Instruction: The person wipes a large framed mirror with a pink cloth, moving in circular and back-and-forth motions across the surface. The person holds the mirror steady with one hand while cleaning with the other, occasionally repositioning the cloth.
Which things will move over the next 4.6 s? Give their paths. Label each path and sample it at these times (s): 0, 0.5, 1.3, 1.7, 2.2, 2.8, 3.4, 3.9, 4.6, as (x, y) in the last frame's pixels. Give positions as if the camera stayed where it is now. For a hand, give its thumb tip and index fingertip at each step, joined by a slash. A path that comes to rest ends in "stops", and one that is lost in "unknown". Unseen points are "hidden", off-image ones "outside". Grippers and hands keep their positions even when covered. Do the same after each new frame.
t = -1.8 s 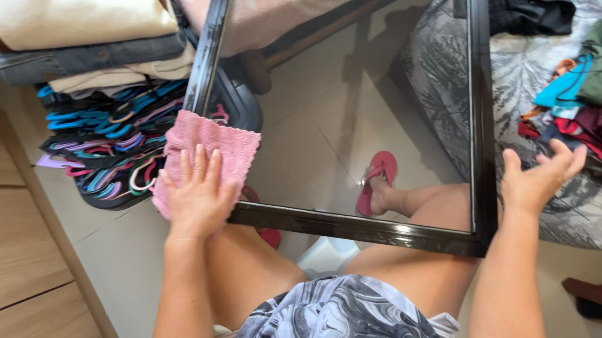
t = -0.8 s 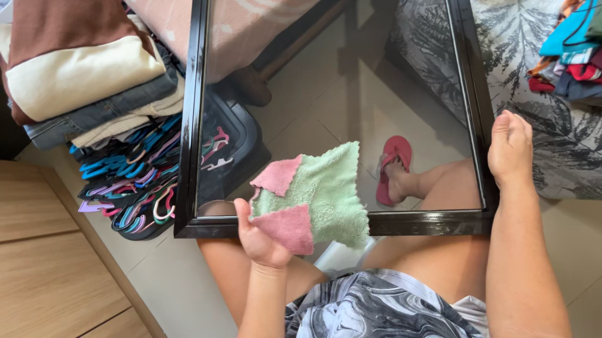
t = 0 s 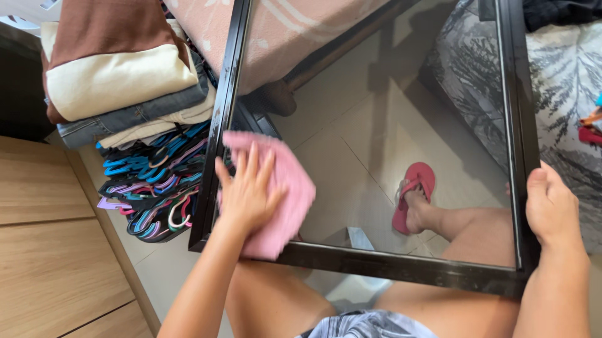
pink and green cleaning cloth: (266, 192) (254, 187) (445, 219) (432, 99) (472, 107) (477, 134) (285, 191) (397, 213) (351, 221)
large black-framed glass mirror: (369, 108) (370, 102) (371, 86) (372, 73) (381, 69) (363, 75) (361, 103) (349, 99) (340, 106)
left hand: (284, 186)/(268, 152) (261, 202)/(239, 168) (439, 248)/(465, 212) (455, 122)/(439, 81) (500, 115)/(487, 76) (509, 156)/(489, 111) (291, 218)/(276, 172) (413, 223)/(402, 190) (399, 271)/(400, 237)
right hand: (538, 167)/(523, 167) (540, 159)/(527, 150) (533, 162)/(531, 149) (533, 159)/(520, 149) (563, 162)/(520, 143) (574, 169)/(511, 151) (578, 166)/(506, 151) (570, 158)/(505, 149) (572, 156)/(505, 150)

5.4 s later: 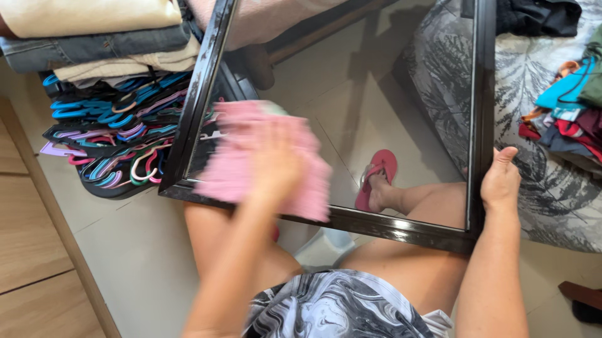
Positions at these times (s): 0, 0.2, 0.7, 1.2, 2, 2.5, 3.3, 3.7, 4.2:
pink and green cleaning cloth: (265, 160) (386, 179) (238, 142) (421, 206) (204, 183) (214, 122) (196, 140) (231, 128) (250, 155)
large black-framed glass mirror: (343, 75) (345, 74) (337, 80) (334, 80) (353, 79) (332, 77) (335, 47) (332, 60) (334, 50)
left hand: (302, 154)/(295, 122) (418, 199)/(426, 167) (257, 141)/(242, 112) (445, 243)/(454, 228) (219, 197)/(209, 166) (236, 108)/(222, 78) (226, 137)/(210, 100) (259, 127)/(240, 98) (276, 164)/(267, 131)
right hand: (514, 146)/(474, 147) (517, 148)/(474, 149) (509, 149)/(471, 153) (507, 154)/(476, 152) (514, 150)/(475, 154) (488, 184)/(476, 182) (476, 178)/(468, 175) stops

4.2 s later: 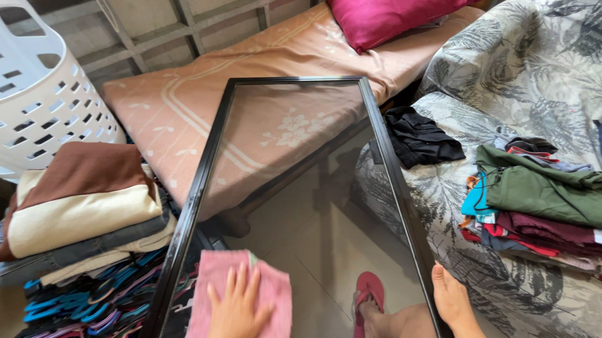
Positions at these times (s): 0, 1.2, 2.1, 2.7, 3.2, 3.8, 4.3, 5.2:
pink and green cleaning cloth: (241, 296) (283, 262) (320, 256) (348, 299) (350, 280) (368, 246) (393, 332) (406, 294)
large black-framed glass mirror: (296, 186) (300, 187) (304, 189) (302, 184) (304, 179) (300, 175) (309, 171) (300, 189)
left hand: (266, 298)/(254, 268) (312, 251)/(297, 225) (351, 251)/(335, 225) (375, 317)/(369, 296) (381, 298)/(371, 264) (407, 259)/(393, 224) outside (443, 316)/(432, 277)
right hand: (439, 268)/(436, 262) (435, 266)/(434, 262) (434, 267)/(432, 262) (436, 266)/(436, 258) (436, 262)/(433, 256) (437, 259)/(431, 254) (452, 257)/(432, 250) (468, 272)/(457, 262)

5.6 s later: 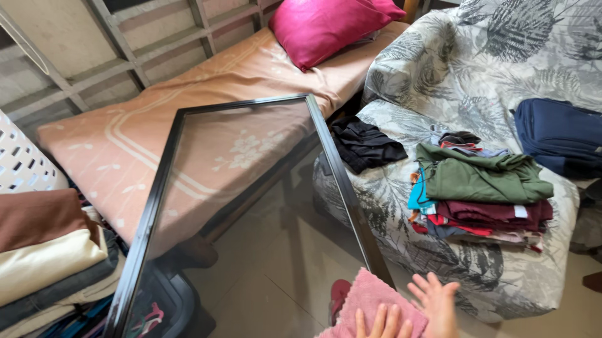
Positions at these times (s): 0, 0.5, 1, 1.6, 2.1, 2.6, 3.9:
pink and green cleaning cloth: (376, 313) (354, 329) outside outside (158, 315) outside (193, 313)
large black-framed glass mirror: (249, 211) (252, 219) (257, 203) (251, 206) (251, 201) (253, 198) (252, 204)
left hand: (401, 319)/(401, 302) outside/(385, 335) outside/(170, 322) outside/(205, 320) (184, 310)/(164, 284) outside/(168, 321) (227, 310)/(203, 280)
right hand: (454, 284)/(427, 272) (401, 268)/(397, 259) (368, 267)/(382, 249) (368, 266)/(381, 249) (364, 267)/(381, 248) stops

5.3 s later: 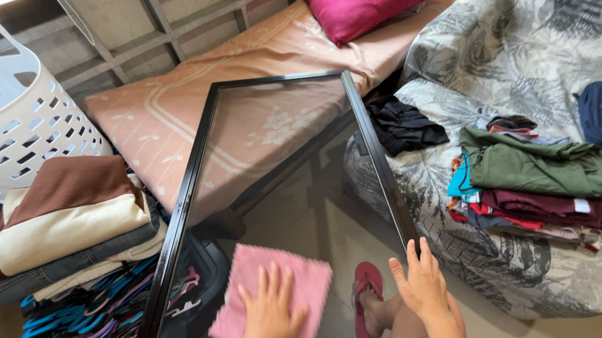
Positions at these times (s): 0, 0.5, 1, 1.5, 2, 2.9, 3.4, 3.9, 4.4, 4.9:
pink and green cleaning cloth: (273, 296) (288, 265) (299, 309) (309, 254) (319, 310) (365, 304) (373, 262) (377, 259) (373, 255) (302, 328)
large black-framed glass mirror: (285, 183) (286, 178) (284, 182) (284, 179) (282, 179) (283, 183) (277, 177) (278, 171) (273, 176) (284, 171)
left hand: (301, 307)/(286, 271) (316, 268)/(308, 238) (327, 327)/(325, 300) (340, 248)/(329, 221) (352, 335)/(357, 324) (401, 326)/(407, 302) (409, 272)/(397, 238) (414, 269)/(398, 234) (416, 267)/(397, 235) outside/(328, 312)
right hand: (391, 261)/(412, 240) (393, 260)/(414, 240) (392, 259)/(412, 240) (390, 259)/(411, 239) (397, 256)/(411, 238) (478, 251)/(430, 245) (477, 255)/(435, 248) (473, 253)/(433, 245) (480, 253)/(431, 242) (433, 232)/(429, 230)

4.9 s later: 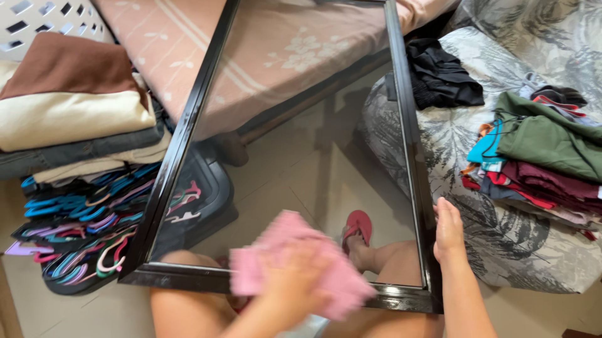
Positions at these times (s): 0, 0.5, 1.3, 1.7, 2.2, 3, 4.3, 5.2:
pink and green cleaning cloth: (297, 268) (188, 258) (39, 267) (211, 231) (206, 189) (205, 187) (333, 215) (392, 197)
left hand: (326, 296)/(325, 257) (242, 255)/(216, 224) outside/(53, 240) (225, 238)/(215, 209) (217, 198)/(201, 172) (232, 190)/(217, 165) (355, 223)/(365, 197) (415, 216)/(424, 187)
right hand: (444, 201)/(439, 199) (460, 202)/(441, 201) (471, 198)/(446, 195) (470, 201)/(447, 197) (474, 200)/(453, 197) (472, 200)/(452, 196) (453, 201)/(435, 194) (473, 205)/(429, 194)

